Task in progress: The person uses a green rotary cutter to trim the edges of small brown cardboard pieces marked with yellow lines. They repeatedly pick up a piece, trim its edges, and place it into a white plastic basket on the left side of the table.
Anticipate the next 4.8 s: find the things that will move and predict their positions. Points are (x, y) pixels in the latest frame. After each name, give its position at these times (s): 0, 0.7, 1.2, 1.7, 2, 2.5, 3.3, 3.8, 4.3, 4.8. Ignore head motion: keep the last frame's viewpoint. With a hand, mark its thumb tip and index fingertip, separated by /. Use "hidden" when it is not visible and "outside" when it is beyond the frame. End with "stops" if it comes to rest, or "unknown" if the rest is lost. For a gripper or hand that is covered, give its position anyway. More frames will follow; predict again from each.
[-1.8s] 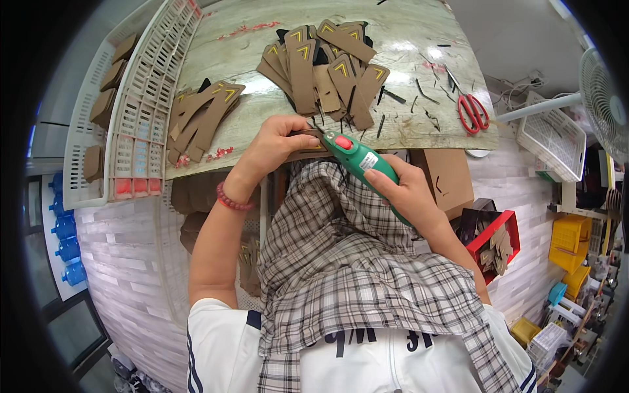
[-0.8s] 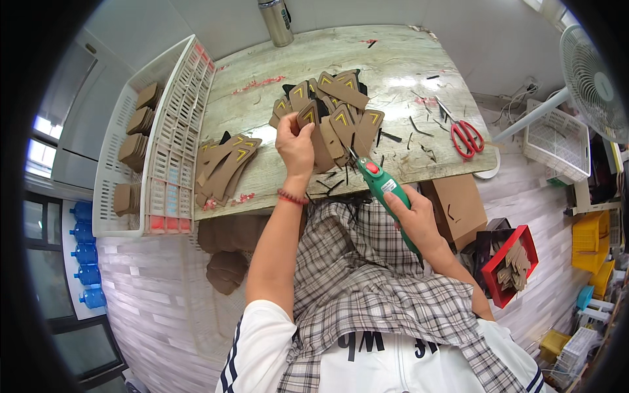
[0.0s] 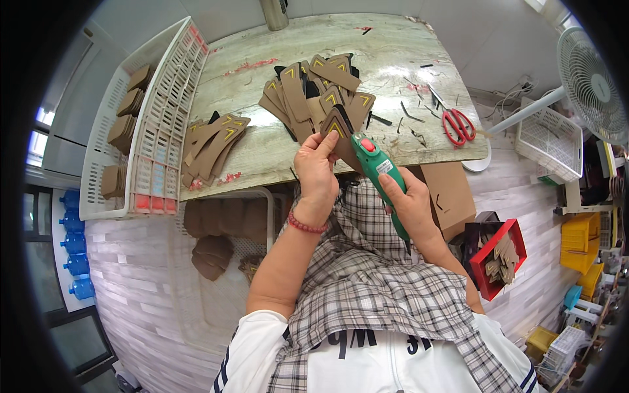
green electric cutter: (380, 170) (384, 169) (380, 175) (371, 185) (365, 188) (348, 184) (374, 180) (378, 165) (386, 166) (388, 166)
brown piece with yellow chevron: (345, 143) (338, 163) (315, 161) (306, 162) (303, 169) (293, 176) (217, 140) stops
brown piece with yellow chevron: (294, 92) (294, 92) (294, 92) (294, 92) (294, 92) (294, 92) (299, 89) (329, 124) (353, 139) (356, 163)
left hand: (332, 132)/(332, 131) (332, 146)/(334, 142) (317, 143)/(320, 143) (311, 153)/(312, 154) (310, 158)/(310, 160) (305, 166)/(303, 167) (297, 80)/(285, 75) (314, 111)/(315, 110) (339, 127)/(342, 126) (344, 144)/(347, 145)
right hand: (381, 178)/(381, 175) (385, 178)/(383, 174) (381, 184)/(381, 178) (372, 197)/(375, 190) (368, 200)/(372, 191) (349, 194)/(355, 187) (374, 187)/(376, 184) (380, 174)/(381, 172) (388, 175)/(387, 175) (390, 175)/(388, 175)

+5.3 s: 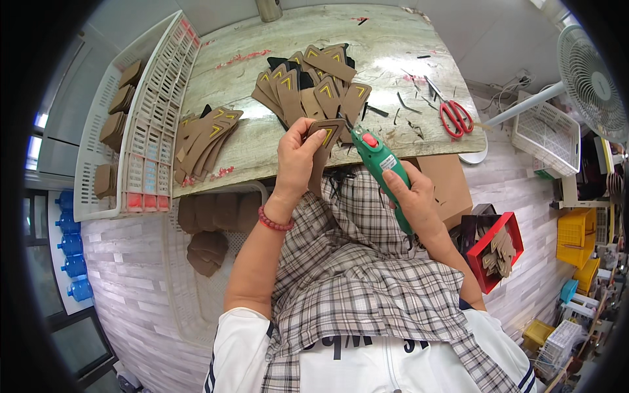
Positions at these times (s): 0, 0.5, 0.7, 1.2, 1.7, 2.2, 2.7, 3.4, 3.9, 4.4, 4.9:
green electric cutter: (383, 164) (379, 170) (377, 173) (369, 172) (367, 174) (364, 187) (365, 186) (360, 181) (366, 172) (371, 165) (373, 159)
brown piece with yellow chevron: (320, 150) (310, 141) (308, 145) (309, 155) (266, 147) (286, 145) (290, 143) (301, 149) (205, 132) stops
brown piece with yellow chevron: (291, 98) (291, 98) (291, 98) (291, 98) (291, 98) (291, 98) (291, 98) (291, 98) (291, 98) (291, 89) (328, 121)
left hand: (323, 130)/(325, 130) (318, 132)/(319, 133) (316, 137)/(316, 137) (320, 144)/(319, 145) (260, 170)/(259, 165) (307, 158)/(309, 156) (312, 154)/(313, 151) (322, 166)/(324, 162) (235, 127)/(236, 124) (293, 96)/(281, 91) (312, 110)/(314, 109)
right hand: (385, 174)/(383, 170) (383, 180)/(381, 177) (380, 182)/(381, 180) (373, 181)/(376, 179) (368, 182)/(370, 179) (365, 197)/(369, 192) (367, 196)/(370, 192) (363, 191)/(366, 186) (367, 180)/(369, 180) (373, 174)/(374, 173) (374, 168)/(375, 168)

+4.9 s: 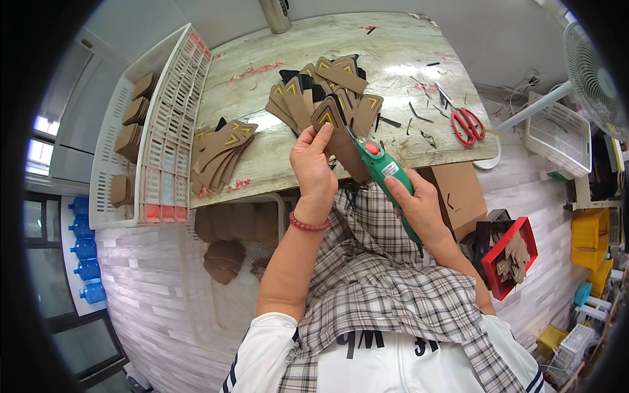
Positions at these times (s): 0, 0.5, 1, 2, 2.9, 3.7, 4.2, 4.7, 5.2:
green electric cutter: (386, 171) (393, 170) (398, 171) (392, 189) (386, 177) (381, 197) (382, 195) (375, 187) (381, 186)
brown piece with yellow chevron: (341, 141) (359, 152) (352, 171) (319, 163) (262, 135) (305, 152) (308, 152) (317, 158) (224, 144)
left hand: (326, 124)/(327, 123) (349, 139)/(352, 135) (348, 153)/(351, 148) (327, 154)/(328, 153) (248, 129)/(248, 125) (326, 167)/(329, 162) (331, 168)/(333, 164) (334, 178)/(336, 175) (276, 109)/(268, 111)
right hand: (388, 180)/(389, 180) (395, 179)/(395, 178) (400, 181)/(398, 179) (394, 198)/(396, 196) (386, 186)/(386, 182) (382, 208)/(386, 201) (383, 207)/(386, 202) (378, 198)/(381, 193) (384, 194)/(385, 193)

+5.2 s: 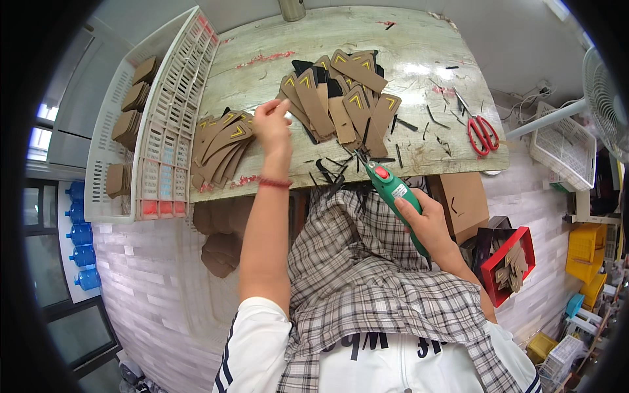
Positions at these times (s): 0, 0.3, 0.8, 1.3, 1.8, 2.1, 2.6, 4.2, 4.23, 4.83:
green electric cutter: (395, 192) (400, 188) (395, 173) (404, 175) (408, 178) (406, 182) (403, 190) (402, 186) (403, 185) (394, 181)
brown piece with yellow chevron: (313, 102) (317, 101) (343, 138) (371, 153) (368, 172) (350, 173) (335, 165) (234, 153) stops
brown piece with black end: hidden hidden hidden (319, 98) (319, 98) (319, 98) (319, 98) (321, 82) (323, 82) (328, 92)
left hand: (287, 101)/(278, 101) (308, 92)/(293, 87) (322, 116)/(325, 111) (357, 140)/(361, 137) (357, 154)/(362, 149) (347, 152)/(352, 147) (338, 152)/(343, 149) (326, 82)/(307, 74) (325, 84)/(308, 76) (304, 104)/(307, 101)
right hand: (399, 201)/(398, 199) (402, 197)/(402, 195) (399, 184)/(399, 182) (407, 188)/(405, 186) (410, 189)/(408, 185) (409, 192)/(406, 189) (406, 199)/(405, 198) (403, 195)/(403, 191) (403, 195)/(403, 192) (399, 191)/(398, 187)

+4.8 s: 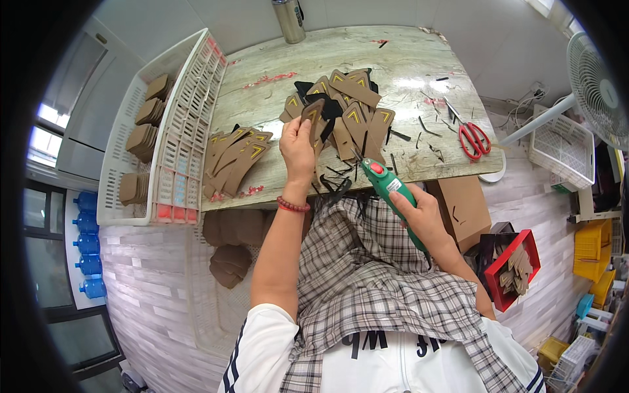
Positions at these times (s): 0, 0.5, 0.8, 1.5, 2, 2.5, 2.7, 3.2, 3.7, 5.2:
green electric cutter: (389, 187) (395, 174) (403, 175) (405, 177) (407, 184) (403, 193) (400, 195) (395, 198) stops
brown piece with yellow chevron: (312, 126) (353, 144) (368, 151) (366, 180) (344, 175) (337, 169) (335, 173) (334, 187) (327, 181) (332, 185)
left hand: (305, 120)/(308, 118) (336, 125)/(332, 125) (352, 136)/(350, 135) (359, 155)/(360, 154) (347, 154)/(350, 152) (340, 159)/(341, 158) (339, 162)/(339, 162) (346, 176)/(345, 179) (334, 171)/(335, 172) (340, 176)/(340, 177)
right hand: (393, 195)/(394, 193) (398, 184)/(398, 185) (403, 184)/(403, 182) (407, 188)/(407, 187) (408, 193)/(407, 192) (406, 202)/(406, 197) (404, 205)/(405, 200) (397, 207)/(400, 203) (397, 207)/(399, 208) (394, 208)/(394, 207)

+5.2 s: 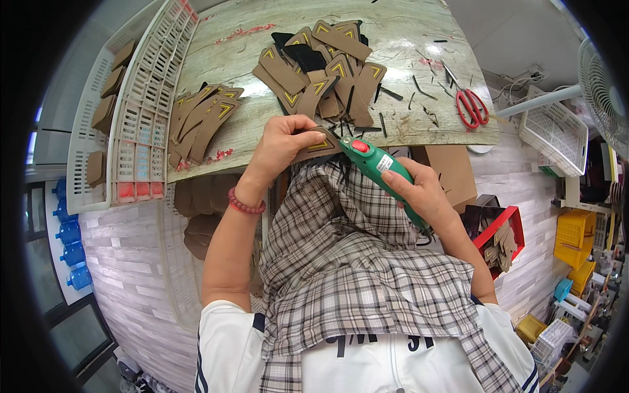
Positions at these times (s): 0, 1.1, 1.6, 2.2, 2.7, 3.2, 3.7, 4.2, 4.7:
green electric cutter: (379, 165) (383, 170) (376, 176) (379, 171) (374, 170) (388, 163) (390, 155) (393, 152) (396, 149)
brown piece with yellow chevron: (312, 146) (302, 134) (289, 120) (308, 126) (310, 127) (200, 111) stops
brown piece with yellow chevron: (312, 97) (312, 97) (312, 97) (312, 97) (312, 97) (312, 97) (334, 115) (371, 124) (381, 140)
left hand: (321, 136)/(321, 138) (309, 155)/(313, 153) (317, 135)/(319, 132) (332, 145)/(336, 144) (331, 148)/(334, 147) (292, 96)/(275, 96) (316, 100)/(309, 92) (339, 105)/(331, 105) (354, 121)/(349, 120)
right hand: (384, 175)/(383, 174) (386, 181)/(386, 178) (378, 189)/(381, 182) (381, 187)/(384, 176) (376, 183)/(379, 175) (389, 172)/(391, 171) (392, 164)/(390, 165) (396, 163)/(393, 163) (400, 160)/(397, 160)

